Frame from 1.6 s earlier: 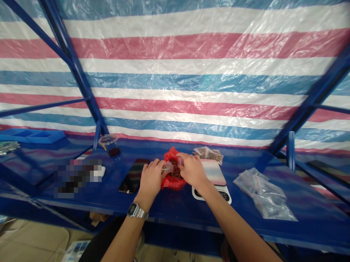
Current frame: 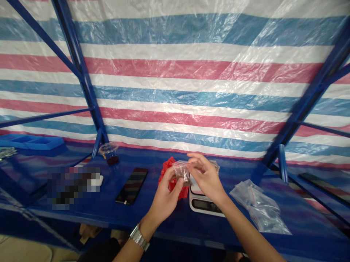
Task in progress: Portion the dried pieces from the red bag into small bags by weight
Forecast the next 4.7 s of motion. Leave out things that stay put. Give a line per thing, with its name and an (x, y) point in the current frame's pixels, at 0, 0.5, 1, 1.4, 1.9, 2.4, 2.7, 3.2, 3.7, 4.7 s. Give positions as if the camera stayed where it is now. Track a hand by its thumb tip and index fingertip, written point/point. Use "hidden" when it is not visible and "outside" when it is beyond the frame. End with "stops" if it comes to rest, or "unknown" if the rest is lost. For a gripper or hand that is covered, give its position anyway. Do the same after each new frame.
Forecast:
small clear zip bag of dried pieces: (181, 173) (178, 179) (189, 179) (201, 185) (210, 194) (215, 180) (211, 178) (210, 178) stops
left hand: (183, 178)/(182, 166) (178, 176)/(179, 172) (188, 172)/(189, 173) (197, 179)/(197, 180) (208, 186)/(206, 187) (197, 180)/(201, 178) (194, 185)/(199, 185) (199, 206)/(205, 207) (189, 213)/(196, 213) (196, 213)/(205, 215)
right hand: (187, 164)/(187, 156) (185, 169)/(185, 159) (193, 169)/(196, 162) (201, 176)/(202, 167) (206, 184)/(205, 173) (214, 170)/(215, 165) (214, 168)/(213, 166) (233, 168)/(227, 168) (239, 169)/(232, 170) (217, 171)/(217, 170)

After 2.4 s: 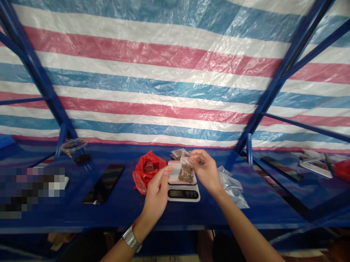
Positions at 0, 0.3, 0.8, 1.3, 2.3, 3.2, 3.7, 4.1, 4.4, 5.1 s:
small clear zip bag of dried pieces: (185, 171) (184, 169) (183, 170) (183, 170) (184, 170) (166, 173) (162, 169) (161, 171) (158, 166) (154, 173)
left hand: (169, 172)/(174, 170) (166, 178)/(172, 177) (169, 198)/(176, 198) (159, 205)/(167, 204) (165, 205)/(173, 205) (168, 169)/(169, 174) (163, 169)/(164, 176) (158, 173)/(157, 181) (153, 169)/(155, 173) (158, 170)/(158, 173)
right hand: (187, 162)/(189, 157) (188, 159)/(189, 158) (206, 158)/(201, 158) (210, 159)/(205, 160) (193, 162)/(193, 161) (169, 175)/(165, 167) (164, 170)/(163, 160) (166, 168)/(163, 160) (165, 161)/(163, 154) (156, 160)/(158, 155)

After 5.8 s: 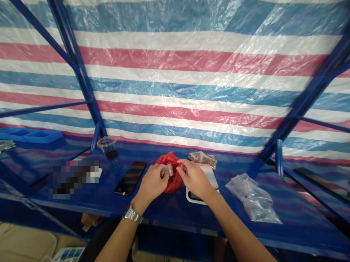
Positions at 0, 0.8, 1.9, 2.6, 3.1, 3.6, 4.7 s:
small clear zip bag of dried pieces: (168, 171) hidden (167, 169) (176, 165) (181, 167) (171, 164) (181, 167)
right hand: (179, 168)/(176, 164) (180, 167)/(176, 159) (183, 164)/(178, 158) (183, 161)/(181, 161) (188, 158)/(191, 154) (175, 171)/(177, 158) (184, 157)/(183, 162)

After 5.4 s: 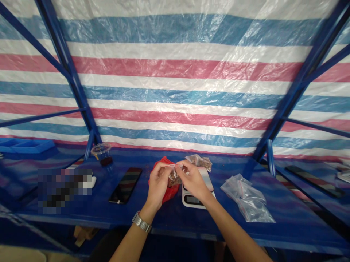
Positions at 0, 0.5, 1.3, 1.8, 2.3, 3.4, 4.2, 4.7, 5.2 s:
small clear zip bag of dried pieces: (174, 175) (183, 179) (198, 177) (198, 177) (198, 177) (198, 177) (198, 177) (197, 177) (186, 171)
left hand: (173, 167)/(171, 170) (175, 168)/(176, 171) (170, 176)/(174, 178) (169, 179)/(173, 178) (169, 181)/(172, 180) (149, 169)/(150, 166) (170, 165)/(174, 164) (161, 166)/(165, 166) (185, 165)/(185, 174)
right hand: (175, 165)/(173, 168) (183, 165)/(180, 167) (220, 164)/(216, 162) (242, 168)/(235, 165) (247, 173)/(242, 172) (235, 170)/(229, 169) (208, 166)/(205, 167) (206, 168)/(203, 165) (187, 165)/(188, 157)

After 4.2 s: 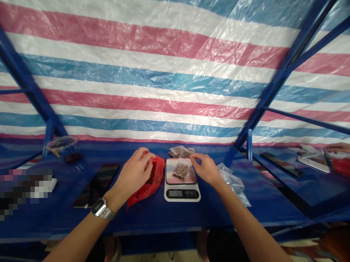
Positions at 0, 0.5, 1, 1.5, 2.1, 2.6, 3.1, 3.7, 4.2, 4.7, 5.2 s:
small clear zip bag of dried pieces: (181, 170) (180, 171) (165, 168) (159, 163) (160, 166) (154, 163) (146, 175) (146, 170) (146, 171) (145, 174) (143, 167)
left hand: (150, 161)/(155, 159) (138, 162)/(144, 162) (166, 159)/(166, 169) (162, 158)/(164, 164) (162, 165)/(161, 172) (166, 171)/(157, 160) (144, 159)/(151, 169) (145, 163)/(151, 169) (146, 164)/(151, 168) (149, 163)/(148, 166) (153, 166)/(142, 150)
right hand: (192, 159)/(189, 159) (190, 161)/(187, 158) (169, 159)/(170, 151) (163, 162)/(163, 157) (164, 162)/(164, 157) (162, 155)/(165, 150) (150, 180)/(145, 165) (152, 173)/(150, 162) (152, 172)/(150, 162) (152, 175)/(150, 162) (153, 166)/(151, 163)

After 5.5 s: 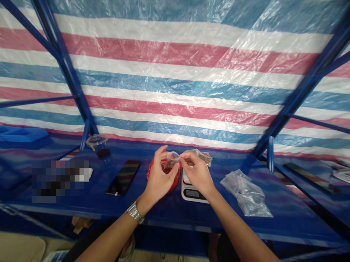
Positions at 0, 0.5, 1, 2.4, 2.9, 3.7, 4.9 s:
small clear zip bag of dried pieces: (171, 162) (177, 164) (182, 162) (215, 159) stops
empty small clear zip bag: hidden hidden hidden hidden (234, 179) (167, 159) (148, 155)
left hand: (178, 163)/(166, 147) (177, 155)/(172, 150) (184, 156)/(176, 148) (174, 157)/(176, 148) (175, 161)/(181, 155) (167, 160)/(170, 152) (154, 155)/(154, 159)
right hand: (180, 158)/(179, 158) (182, 158)/(181, 159) (184, 156)/(182, 159) (225, 154)/(221, 153) (245, 174)/(240, 167) (181, 155)/(178, 150) (172, 167)/(174, 161)

